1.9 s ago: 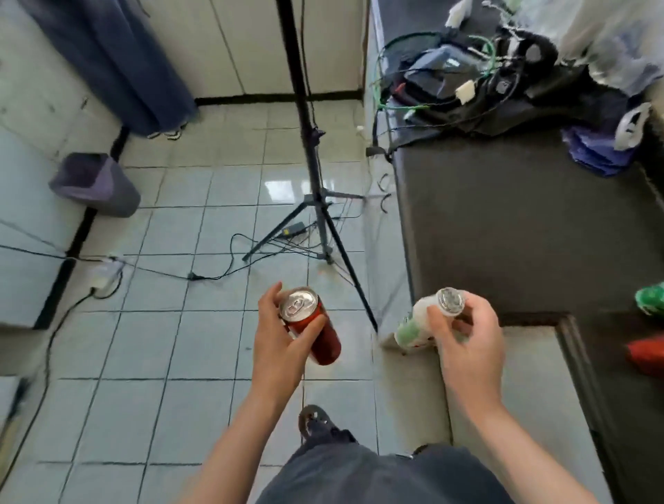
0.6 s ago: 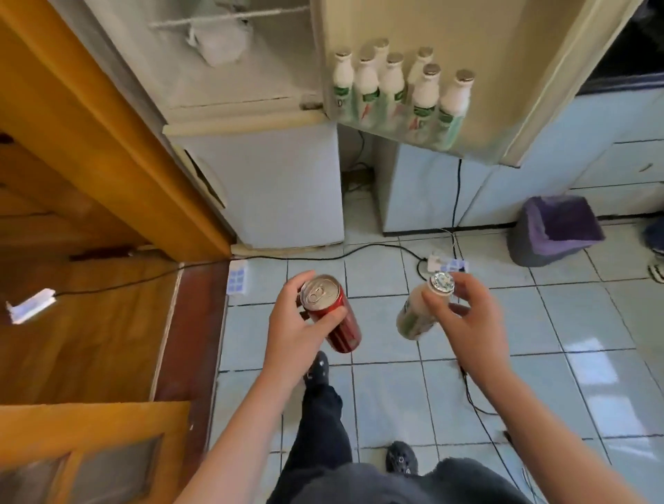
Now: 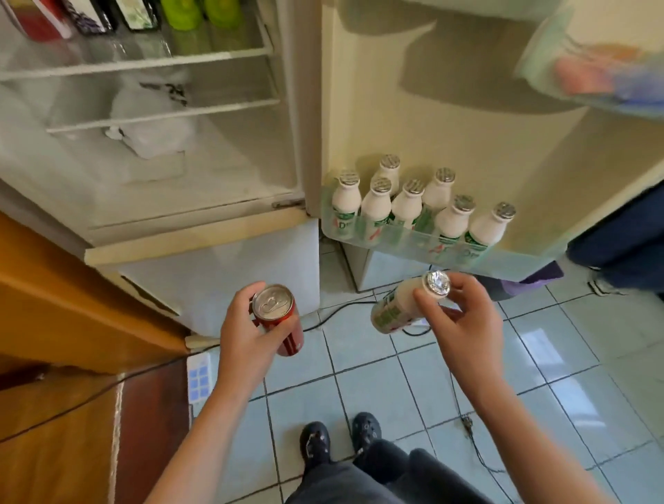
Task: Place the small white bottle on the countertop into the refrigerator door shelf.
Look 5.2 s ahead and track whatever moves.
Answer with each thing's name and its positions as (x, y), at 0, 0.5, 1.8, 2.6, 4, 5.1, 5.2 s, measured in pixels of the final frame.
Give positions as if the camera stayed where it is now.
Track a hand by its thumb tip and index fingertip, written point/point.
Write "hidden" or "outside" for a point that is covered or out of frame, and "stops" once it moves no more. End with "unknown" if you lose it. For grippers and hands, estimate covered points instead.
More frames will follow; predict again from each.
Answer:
small white bottle with foil cap: (407, 302) (538, 163) (474, 199) (469, 194) stops
slim red cola can: (280, 321) (320, 235) (345, 228) (293, 203) outside (150, 22) hidden
left hand: (296, 318)/(271, 285) (334, 235)/(319, 192) (360, 224)/(346, 181) (299, 193)/(270, 147) outside (267, 141)/(264, 127) (298, 183)/(302, 176)
right hand: (417, 291)/(429, 281) (567, 149)/(587, 149) (475, 189)/(485, 183) (373, 144)/(362, 139) (326, 50)/(332, 29) (340, 206)/(335, 189) (356, 280)/(349, 268)

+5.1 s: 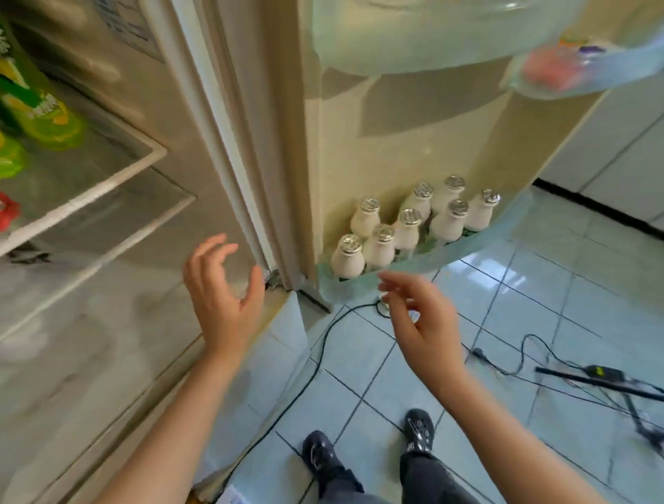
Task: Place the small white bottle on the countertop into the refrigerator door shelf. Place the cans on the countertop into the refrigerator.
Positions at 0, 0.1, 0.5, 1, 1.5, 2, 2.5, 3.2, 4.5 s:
left hand: (252, 263)/(235, 248) (306, 284)/(300, 272) (463, 436)/(457, 425) outside outside outside unknown
right hand: (393, 291)/(376, 276) (431, 344)/(416, 336) outside outside outside unknown

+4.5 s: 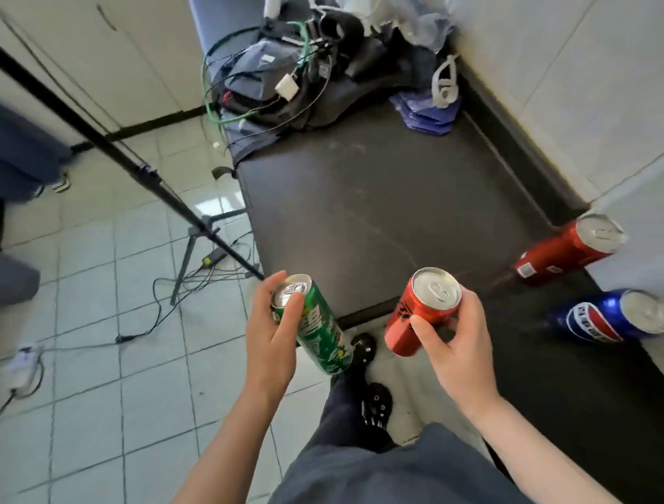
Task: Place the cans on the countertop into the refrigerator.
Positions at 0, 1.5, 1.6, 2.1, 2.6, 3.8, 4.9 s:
green Sprite can: (313, 325) outside outside outside hidden hidden hidden
slim red cola can: (420, 312) outside outside outside hidden hidden hidden
left hand: (296, 294)/(291, 276) outside outside unknown
right hand: (412, 317)/(434, 285) outside outside outside unknown

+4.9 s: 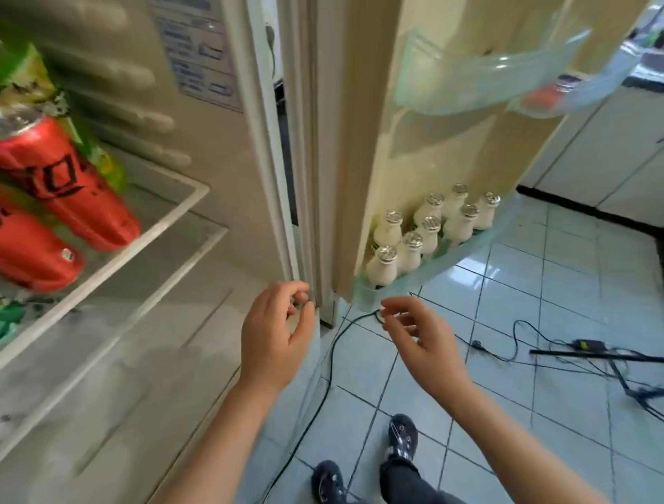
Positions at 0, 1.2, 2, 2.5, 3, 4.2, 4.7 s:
left hand: (307, 302)/(309, 288) outside outside outside unknown
right hand: (385, 319)/(380, 309) outside outside unknown

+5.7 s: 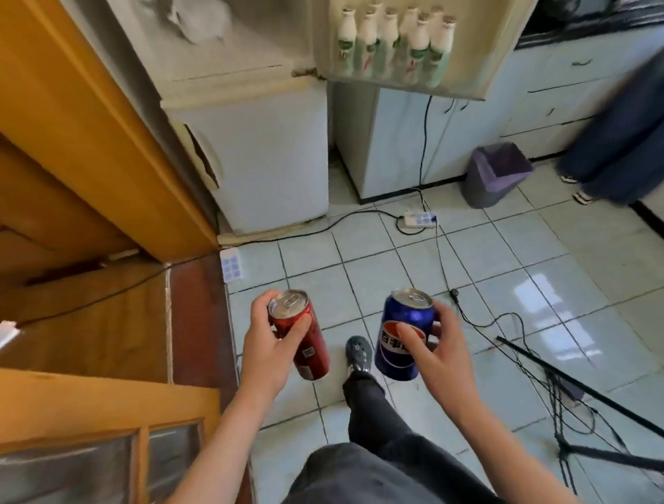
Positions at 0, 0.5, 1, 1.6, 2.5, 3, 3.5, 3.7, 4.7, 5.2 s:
slim red cola can: (301, 335) (244, 145) (190, 28) outside outside outside stops
blue Pepsi can: (404, 335) (319, 151) (269, 47) outside outside outside outside stops
left hand: (305, 314)/(285, 290) (241, 136)/(220, 124) (195, 31)/(176, 19) outside outside outside outside outside outside outside
right hand: (397, 329)/(420, 300) (309, 137)/(321, 117) (258, 33)/(270, 12) outside outside outside outside outside outside outside

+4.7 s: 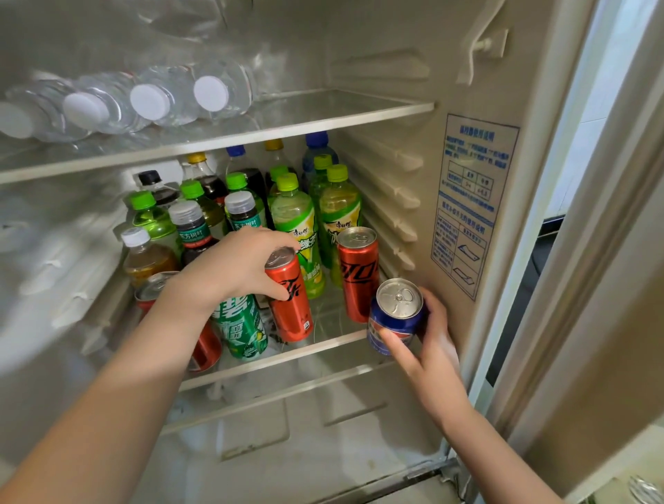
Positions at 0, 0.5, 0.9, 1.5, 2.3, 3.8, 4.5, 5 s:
slim red cola can: (288, 296) (313, 289) (306, 285) stops
green Sprite can: (240, 320) (240, 320) (240, 320) (241, 310) (259, 297) (259, 297) (260, 317) (123, 340)
blue Pepsi can: (395, 316) (395, 316) (394, 316) (393, 315) (387, 319) (315, 337) (321, 339) (297, 344)
left hand: (289, 295)/(300, 243) (321, 285)/(324, 230) (312, 286)/(308, 211) (249, 307)/(256, 258) (239, 264)/(234, 236) (262, 284)/(227, 234) (263, 327)/(255, 278) (129, 336)/(103, 282)
right hand: (383, 333)/(412, 286) (381, 333)/(413, 288) (380, 333)/(411, 290) (379, 332)/(412, 288) (371, 337)/(406, 292) (303, 361)/(325, 306) (309, 361)/(330, 307) (291, 355)/(307, 308)

